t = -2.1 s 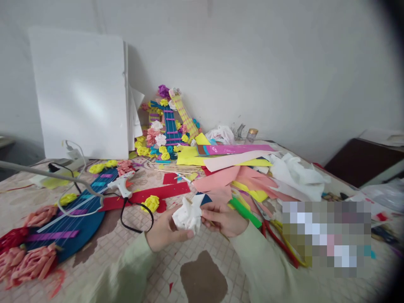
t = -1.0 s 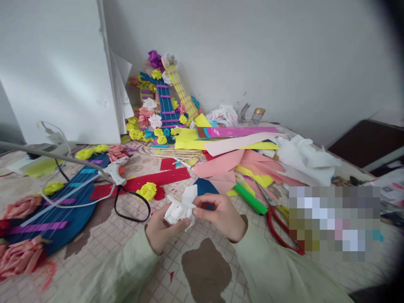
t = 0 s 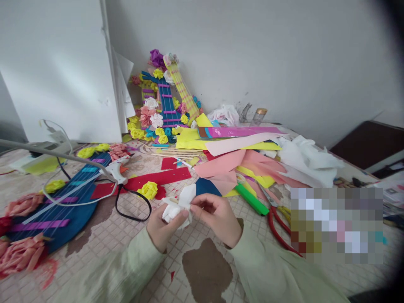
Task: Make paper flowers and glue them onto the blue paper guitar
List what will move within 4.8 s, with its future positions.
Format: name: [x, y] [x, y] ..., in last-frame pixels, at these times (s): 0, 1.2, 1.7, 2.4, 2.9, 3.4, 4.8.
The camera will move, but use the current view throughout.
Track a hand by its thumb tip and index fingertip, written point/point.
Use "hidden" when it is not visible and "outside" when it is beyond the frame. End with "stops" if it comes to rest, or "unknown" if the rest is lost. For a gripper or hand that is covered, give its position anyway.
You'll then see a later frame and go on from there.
white paper flower: [179, 207] [178, 205] [179, 205] [177, 203] [179, 203] [190, 211] [182, 221]
wooden skewer: [191, 210] [190, 209] [190, 205] [190, 208] [206, 193] [200, 189] [194, 200]
left hand: [187, 210]/[182, 213] [187, 214]/[181, 202] [182, 209]/[177, 201] [181, 206]/[176, 201] [183, 213]/[178, 196] [196, 228]/[192, 211] [182, 213]/[182, 211]
right hand: [193, 208]/[191, 206] [193, 210]/[191, 208] [194, 209]/[191, 207] [190, 212]/[188, 212] [201, 201]/[199, 192] [199, 203]/[198, 204] [199, 205]/[191, 204]

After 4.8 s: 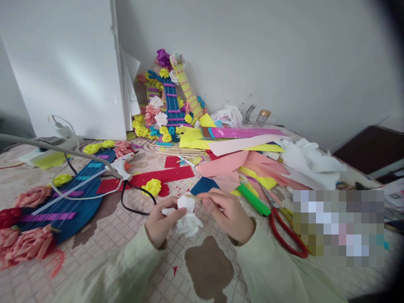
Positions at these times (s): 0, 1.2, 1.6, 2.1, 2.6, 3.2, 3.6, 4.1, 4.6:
white paper flower: [186, 218] [188, 227] stops
wooden skewer: [199, 198] [196, 209] [196, 209] [194, 208] [197, 211] stops
right hand: [204, 203]/[196, 202] [199, 209]/[193, 208] [201, 209]/[192, 208] [199, 210]/[190, 207] [197, 211]/[193, 216] [197, 211]/[195, 218] [197, 211]/[191, 211] [196, 212]/[191, 213] [197, 210]/[194, 218]

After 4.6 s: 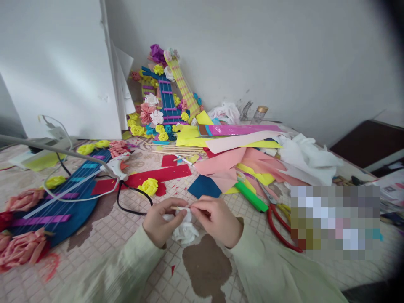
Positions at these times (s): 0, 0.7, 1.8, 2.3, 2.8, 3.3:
white paper flower: [185, 229] [185, 225] [184, 222] [186, 212] [195, 192] [198, 190]
wooden skewer: [194, 210] [195, 211] [196, 209] [205, 205] [215, 194] [218, 191]
left hand: [186, 210]/[187, 206] [186, 210]/[184, 202] [185, 210]/[184, 208] [168, 207]/[170, 196] unknown
right hand: [194, 209]/[191, 216] [194, 210]/[191, 215] [194, 210]/[190, 214] [199, 203]/[194, 206] [207, 191]/[203, 195] [211, 188]/[205, 189]

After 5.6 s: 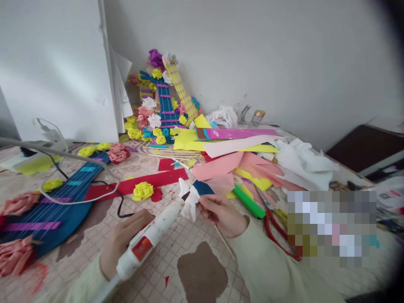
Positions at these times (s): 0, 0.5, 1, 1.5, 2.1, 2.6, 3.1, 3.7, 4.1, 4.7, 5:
white paper flower: [189, 199] [189, 200] [188, 200] [188, 200] [187, 198] [186, 199] [187, 198] [189, 198] [202, 185] [212, 176] [211, 177]
white hot glue gun: [150, 237] [159, 244] [160, 244] [160, 247] [162, 252] [163, 251] [164, 251] [162, 243] [141, 194] [127, 160] [127, 164]
left hand: [155, 234]/[158, 233] [157, 238]/[159, 238] [157, 237]/[157, 242] [157, 239]/[157, 245] [159, 243]/[156, 252] unknown
right hand: [200, 199]/[201, 208] [200, 201]/[202, 213] [201, 203]/[201, 215] [200, 203]/[201, 215] [201, 202]/[201, 215] [201, 202]/[202, 217] [202, 202]/[203, 217] [200, 204]/[198, 214] [212, 190]/[211, 199] [224, 180]/[223, 191] [223, 181]/[222, 192]

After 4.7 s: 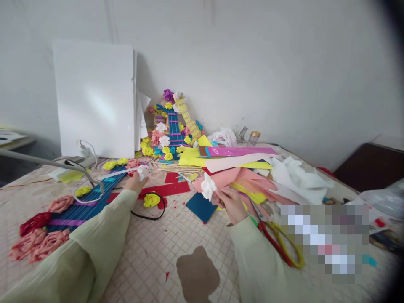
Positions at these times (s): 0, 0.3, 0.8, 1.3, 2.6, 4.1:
white paper flower: [208, 186] [207, 187] [202, 192] [190, 215] [179, 215] [177, 220]
wooden skewer: hidden hidden hidden [209, 220] [196, 216] [200, 227]
white hot glue gun: [141, 173] [141, 176] [141, 181] stops
left hand: [148, 178]/[142, 176] [147, 182]/[142, 183] [140, 208]/[136, 195] [195, 225]/[195, 216] [187, 218]/[186, 218] [184, 220]/[183, 218]
right hand: [217, 190]/[217, 199] [216, 191]/[216, 200] [212, 194]/[212, 204] [204, 211]/[205, 221] [192, 219]/[188, 214] [292, 225]/[296, 205]

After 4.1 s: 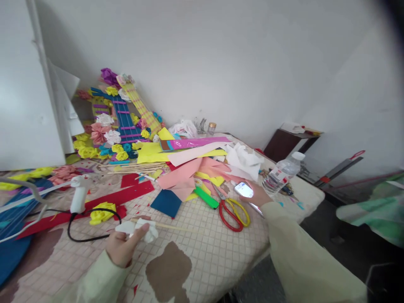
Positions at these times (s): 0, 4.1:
right hand: [242, 197]/[244, 181] [138, 225]/[131, 218]

